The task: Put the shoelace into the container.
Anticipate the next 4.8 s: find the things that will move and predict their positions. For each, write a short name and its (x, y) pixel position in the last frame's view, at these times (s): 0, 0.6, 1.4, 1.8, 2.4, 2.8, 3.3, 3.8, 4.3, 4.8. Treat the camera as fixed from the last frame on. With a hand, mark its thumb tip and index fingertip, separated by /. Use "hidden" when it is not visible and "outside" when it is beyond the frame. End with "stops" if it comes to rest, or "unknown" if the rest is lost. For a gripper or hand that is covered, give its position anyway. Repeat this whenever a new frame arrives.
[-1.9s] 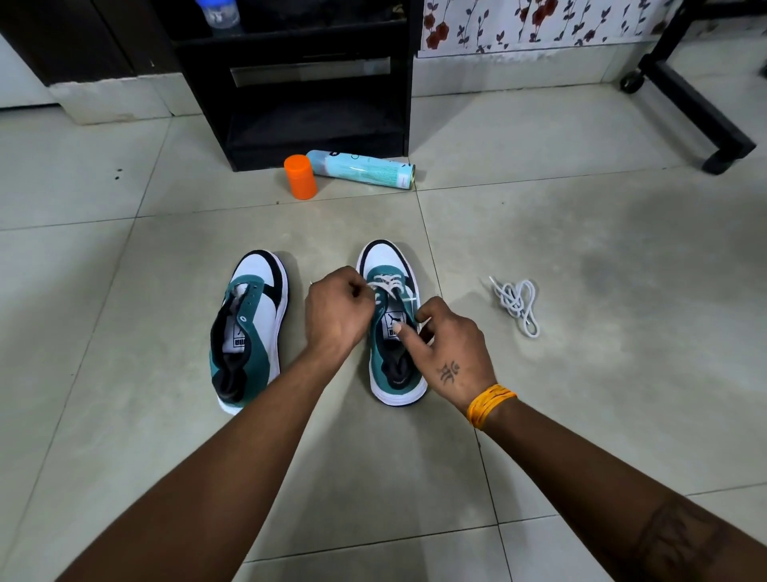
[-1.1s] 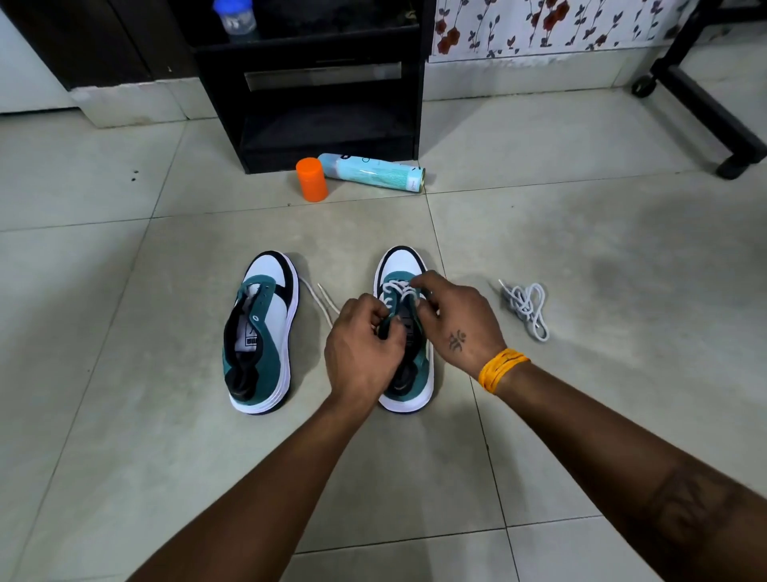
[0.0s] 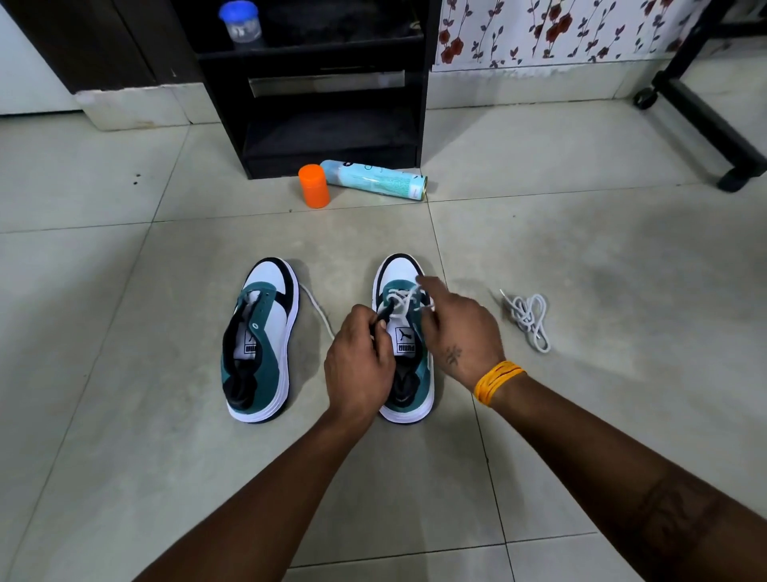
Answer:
white shoelace: (404, 299) (402, 301) (406, 299) (396, 297) (398, 301) (390, 299) (388, 296) (381, 299) (381, 297) (382, 293)
left hand: (377, 322)/(373, 328) (373, 323)/(369, 328) (374, 323)/(370, 327) (381, 293)/(380, 299) (380, 292)/(385, 294) (370, 281)/(377, 293) (380, 287)/(386, 292) (376, 284)/(379, 290) (385, 292)/(385, 296) (398, 299)/(397, 299)
right hand: (421, 311)/(415, 298) (421, 312)/(412, 288) (445, 298)/(452, 297) (406, 333)/(421, 328) (422, 329)/(430, 333) (423, 332)/(429, 334) stops

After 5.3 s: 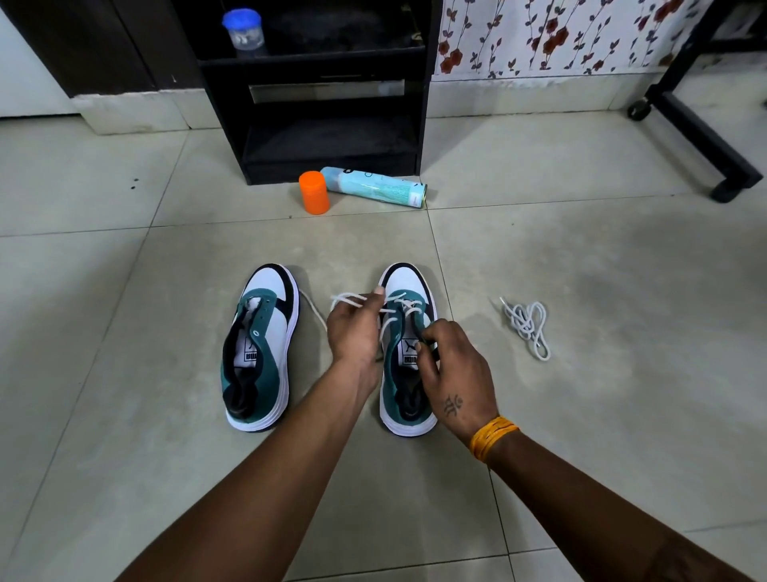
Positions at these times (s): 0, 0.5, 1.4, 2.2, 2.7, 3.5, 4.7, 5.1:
white shoelace: (372, 301) (367, 305) (377, 310) (378, 309) (392, 308) (385, 307) (386, 303) (414, 305)
left hand: (377, 292)/(379, 304) (378, 311)/(368, 338) (388, 338)/(384, 341) (387, 339)/(385, 339) (386, 338)/(385, 339) (385, 338)/(385, 340) (381, 323)/(382, 335) (398, 299)/(407, 296)
right hand: (423, 345)/(427, 345) (431, 319)/(431, 322) (435, 308)/(436, 307) (437, 313)/(440, 310) (444, 303)/(447, 299) (421, 314)/(426, 305) (409, 337)/(420, 325) (418, 342)/(423, 330)

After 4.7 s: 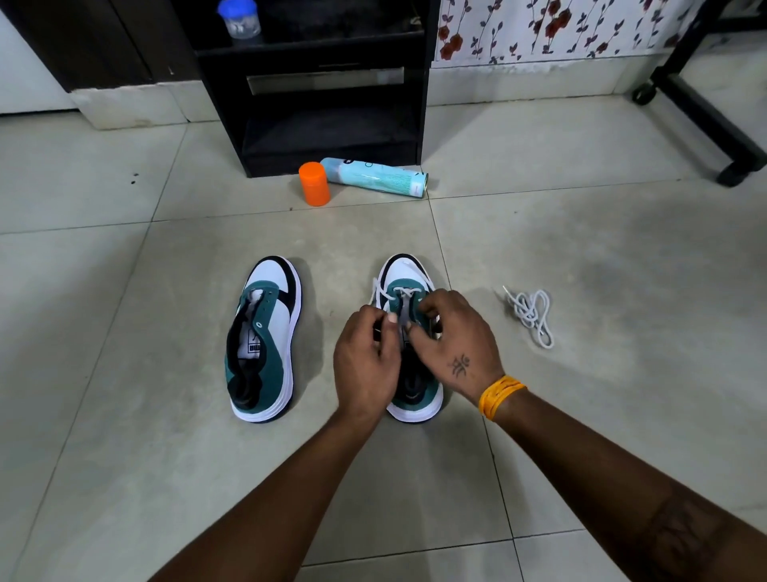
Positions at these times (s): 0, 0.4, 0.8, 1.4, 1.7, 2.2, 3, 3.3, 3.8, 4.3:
white shoelace: (388, 293) (417, 295) (412, 296) (399, 291) (401, 290) (395, 285) (386, 275) (402, 274) (405, 293) (400, 284)
left hand: (384, 312)/(385, 325) (400, 289)/(409, 286) (385, 282)/(390, 283) (384, 279)/(390, 287) (411, 292)/(407, 291) (408, 292)/(403, 296) (391, 280)/(395, 288) (400, 282)/(400, 291) (385, 280)/(388, 258) (394, 282)/(399, 284)

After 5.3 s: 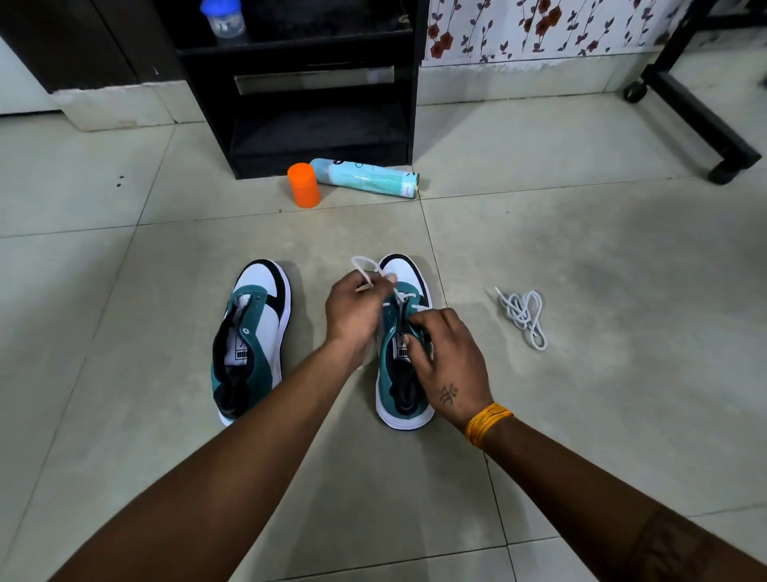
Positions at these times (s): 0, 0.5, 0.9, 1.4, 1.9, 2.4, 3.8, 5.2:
white shoelace: (374, 275) (365, 278) (330, 295) (342, 298) (354, 298) stops
left hand: (389, 278)/(387, 288) (395, 285)/(391, 295) (346, 285)/(348, 290) (392, 320)/(376, 325) (379, 319)/(372, 329) stops
right hand: (410, 335)/(413, 325) (410, 335)/(413, 324) (412, 336)/(416, 324) (411, 334)/(416, 325) (415, 299)/(407, 289) (427, 295)/(414, 279) (421, 298)/(411, 278) (447, 279)/(448, 267)

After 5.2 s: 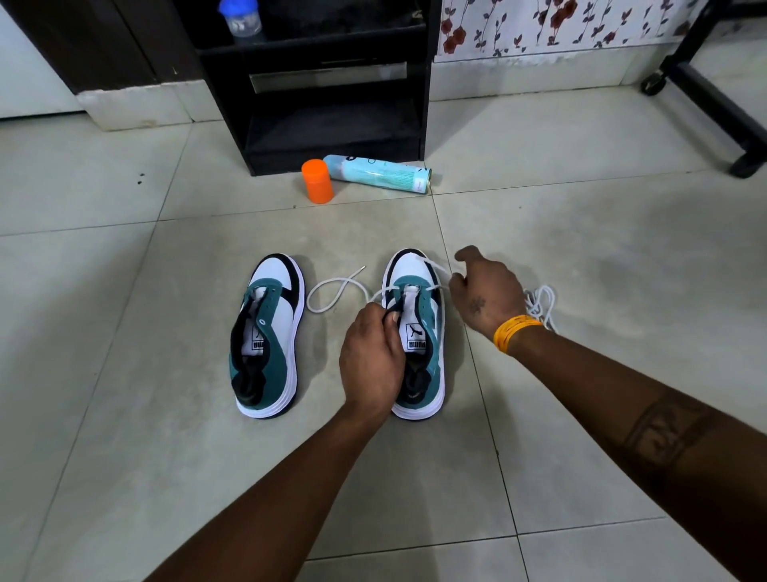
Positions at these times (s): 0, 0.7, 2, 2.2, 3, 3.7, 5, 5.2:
white shoelace: (372, 290) (377, 288) (388, 286) (408, 289) (442, 292) (459, 296) (490, 277) (460, 302)
right hand: (458, 272)/(460, 261) (437, 294)/(438, 284) (454, 291)/(455, 281) (474, 300)/(476, 292) (476, 307)/(478, 296) (467, 303)/(469, 289) (451, 297)/(453, 286) (462, 303)/(472, 294)

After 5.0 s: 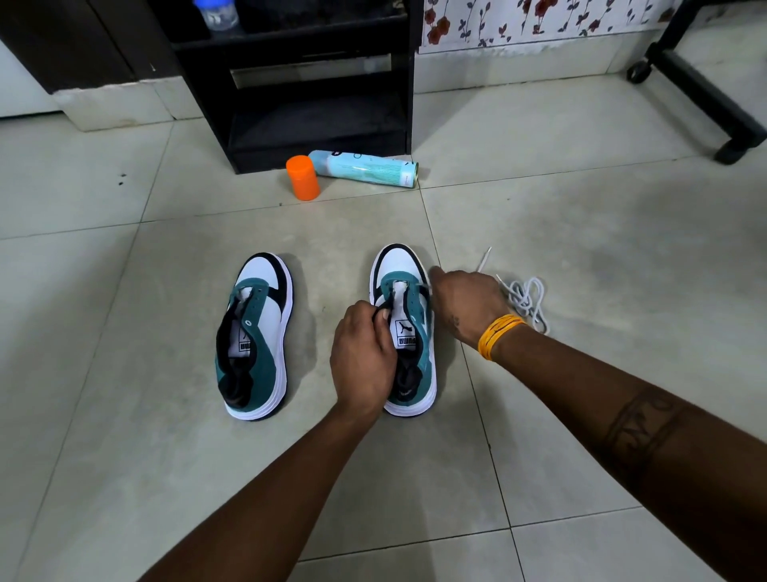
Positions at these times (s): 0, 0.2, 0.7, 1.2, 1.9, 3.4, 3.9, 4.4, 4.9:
white shoelace: (478, 270) (449, 297) (454, 288) (479, 301) (491, 278) (491, 301) (533, 290) stops
left hand: (376, 312)/(376, 324) (379, 309)/(375, 323) (421, 273)/(416, 278) (449, 282)/(473, 265) (467, 245)/(484, 249) (470, 256)/(489, 262) (505, 277)/(511, 267) (512, 298)/(532, 294) (495, 272)/(497, 257)
right hand: (440, 292)/(441, 281) (451, 297)/(461, 288) (442, 316)/(474, 299) (476, 312)/(489, 318) (482, 282)/(486, 272) (489, 286)/(499, 289) (538, 290)/(551, 289) (526, 297)/(526, 300) (549, 285)/(543, 278)

